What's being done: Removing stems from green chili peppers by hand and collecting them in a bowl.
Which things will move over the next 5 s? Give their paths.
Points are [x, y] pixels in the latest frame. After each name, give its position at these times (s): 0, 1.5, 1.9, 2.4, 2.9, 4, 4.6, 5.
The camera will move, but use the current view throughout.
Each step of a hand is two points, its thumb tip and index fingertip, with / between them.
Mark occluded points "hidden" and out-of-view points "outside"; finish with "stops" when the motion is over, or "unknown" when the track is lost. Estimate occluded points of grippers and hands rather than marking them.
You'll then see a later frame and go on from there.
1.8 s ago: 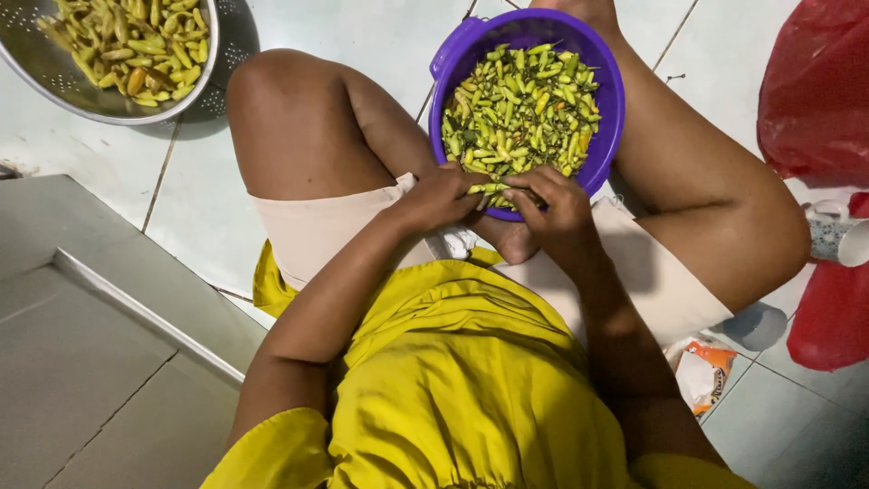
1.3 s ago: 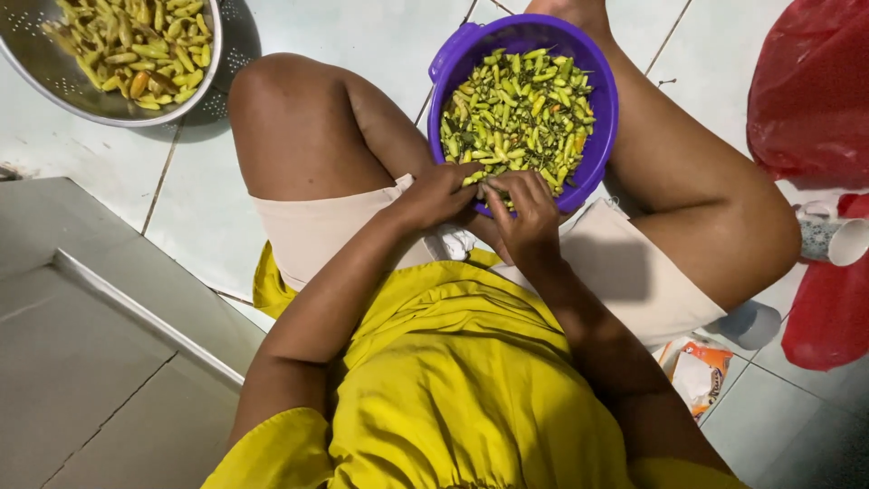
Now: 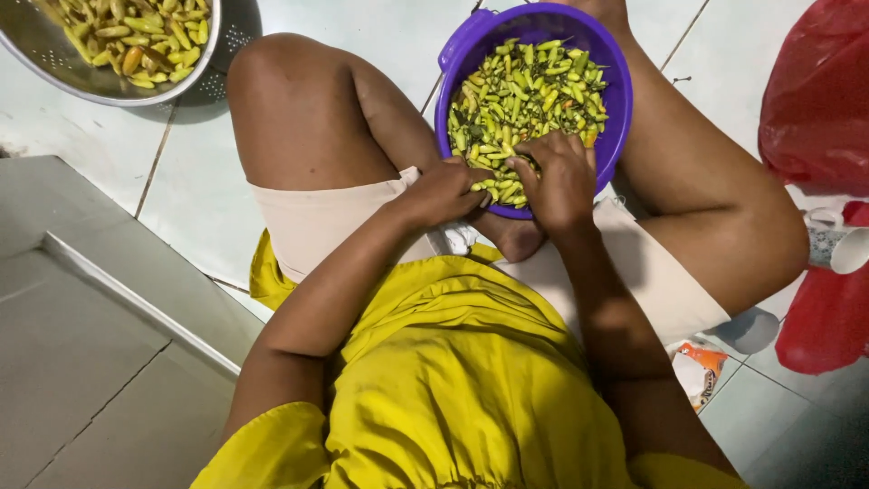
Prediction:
pale green chili pepper: hidden hidden hidden hidden [519, 180] [487, 193] [487, 184] [486, 173]
left hand: [481, 200]/[485, 198] [487, 200]/[481, 197] [483, 202]/[488, 186] [486, 208]/[499, 185] [483, 202]/[496, 179] [480, 201]/[483, 210] [480, 194]/[498, 178] [481, 194]/[500, 177]
right hand: [512, 167]/[521, 153] [476, 195]/[468, 180] [518, 148]/[513, 125] [529, 166]/[532, 146] [537, 189]/[535, 177] [533, 146]/[534, 129] [529, 145]/[527, 135] [498, 180]/[494, 171]

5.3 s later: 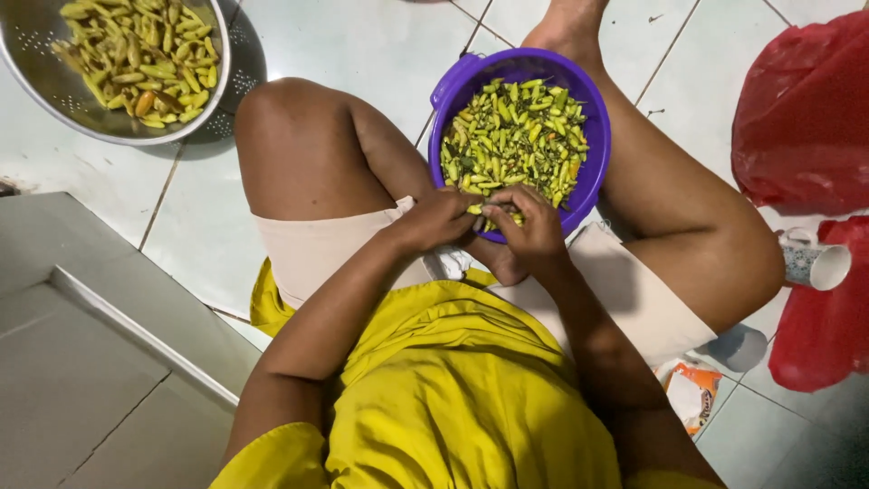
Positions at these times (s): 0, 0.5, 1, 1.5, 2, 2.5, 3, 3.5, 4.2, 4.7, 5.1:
long green chili pepper: hidden hidden [511, 132] [507, 167] [503, 191] [500, 208] [497, 212] [491, 208] [482, 213] stops
left hand: [474, 224]/[487, 211] [474, 225]/[490, 214] [474, 227]/[491, 213] [473, 225]/[489, 209] [473, 223]/[488, 208] [474, 219]/[491, 204] [476, 219]/[491, 203] [475, 218]/[490, 200] [474, 205]/[489, 190] [472, 203]/[487, 181] [472, 205]/[488, 181]
right hand: [484, 213]/[487, 205] [526, 158]/[529, 130] [519, 141]/[519, 128] [525, 175]/[523, 161] [524, 199]/[523, 191] [520, 212]/[521, 206] [517, 218]/[520, 213] [509, 212]/[511, 211] [500, 215]/[500, 217] [497, 219]/[499, 212] [500, 223]/[497, 214]

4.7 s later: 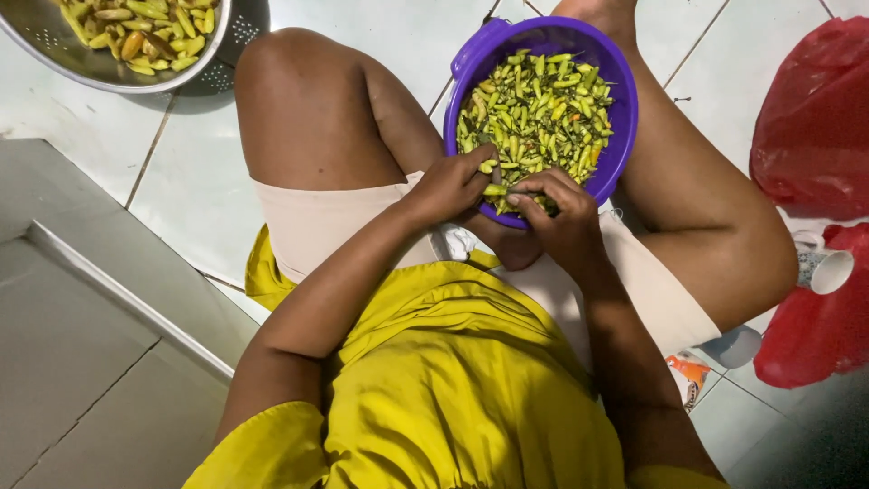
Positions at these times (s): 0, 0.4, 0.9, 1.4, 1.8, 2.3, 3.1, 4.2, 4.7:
right hand: [511, 198]/[515, 191] [513, 202]/[510, 192] [513, 205]/[510, 197] [505, 203]/[509, 196] [507, 205]/[507, 194] [534, 184]/[532, 179] [492, 191]/[506, 167] [502, 53]/outside unknown

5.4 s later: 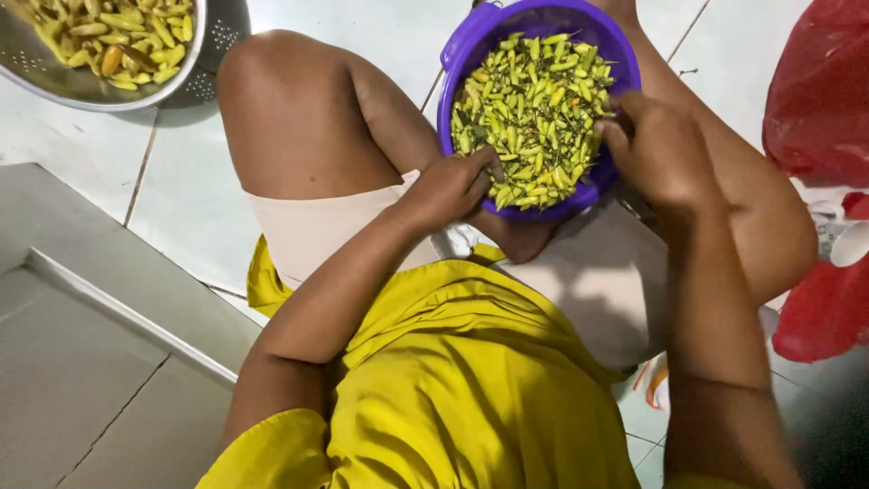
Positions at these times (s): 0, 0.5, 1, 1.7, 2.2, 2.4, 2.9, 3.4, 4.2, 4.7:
slender green chili pepper: hidden hidden hidden hidden [586, 113] [578, 127] [496, 168] hidden hidden hidden
right hand: [608, 128]/[610, 116] [564, 151]/[572, 128] [513, 182]/[517, 159] [534, 162]/[531, 142] [591, 127]/[600, 99] [595, 148]/[600, 119] [522, 177]/[519, 170] [507, 186]/[502, 176] [596, 123]/[597, 111] [567, 155]/[573, 126]

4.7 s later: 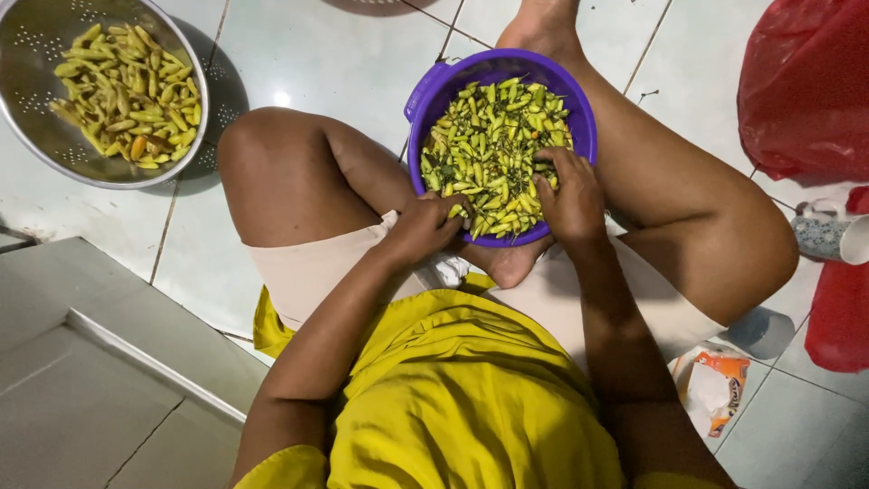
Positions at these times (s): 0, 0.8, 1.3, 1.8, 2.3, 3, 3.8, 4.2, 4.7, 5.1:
right hand: [537, 184]/[538, 158] [482, 215]/[485, 192] [485, 208]/[488, 201] [478, 204]/[481, 202] [494, 186]/[493, 167] [541, 173]/[541, 158] [470, 216]/[471, 182] [468, 221]/[472, 213] [543, 159]/[555, 145] [548, 145]/[557, 122]

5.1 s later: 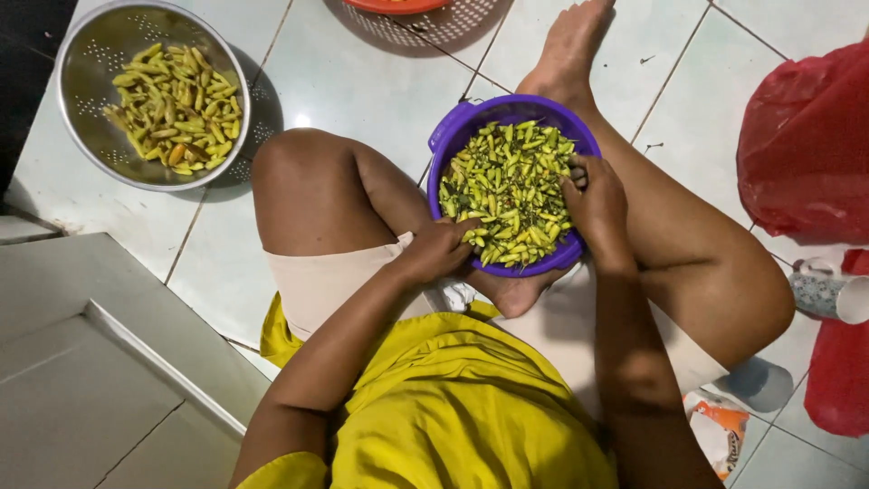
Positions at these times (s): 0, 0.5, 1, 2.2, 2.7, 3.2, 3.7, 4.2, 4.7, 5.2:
green chili pepper: hidden hidden hidden hidden hidden [546, 176] [491, 222] hidden hidden hidden
left hand: [471, 250]/[486, 226] [474, 248]/[486, 225] [471, 246]/[483, 221] [471, 249]/[488, 226] [472, 250]/[490, 229] [470, 250]/[487, 227] [475, 254]/[492, 225] [475, 251]/[487, 236] [474, 249]/[481, 231] [475, 245]/[479, 242]
right hand: [564, 185]/[573, 165] [516, 240]/[523, 214] [498, 240]/[502, 224] [503, 228]/[505, 226] [552, 138]/[554, 129] [553, 180]/[549, 161] [498, 242]/[500, 224] [458, 242]/[471, 212] [463, 246]/[465, 229] [497, 60]/[488, 45]

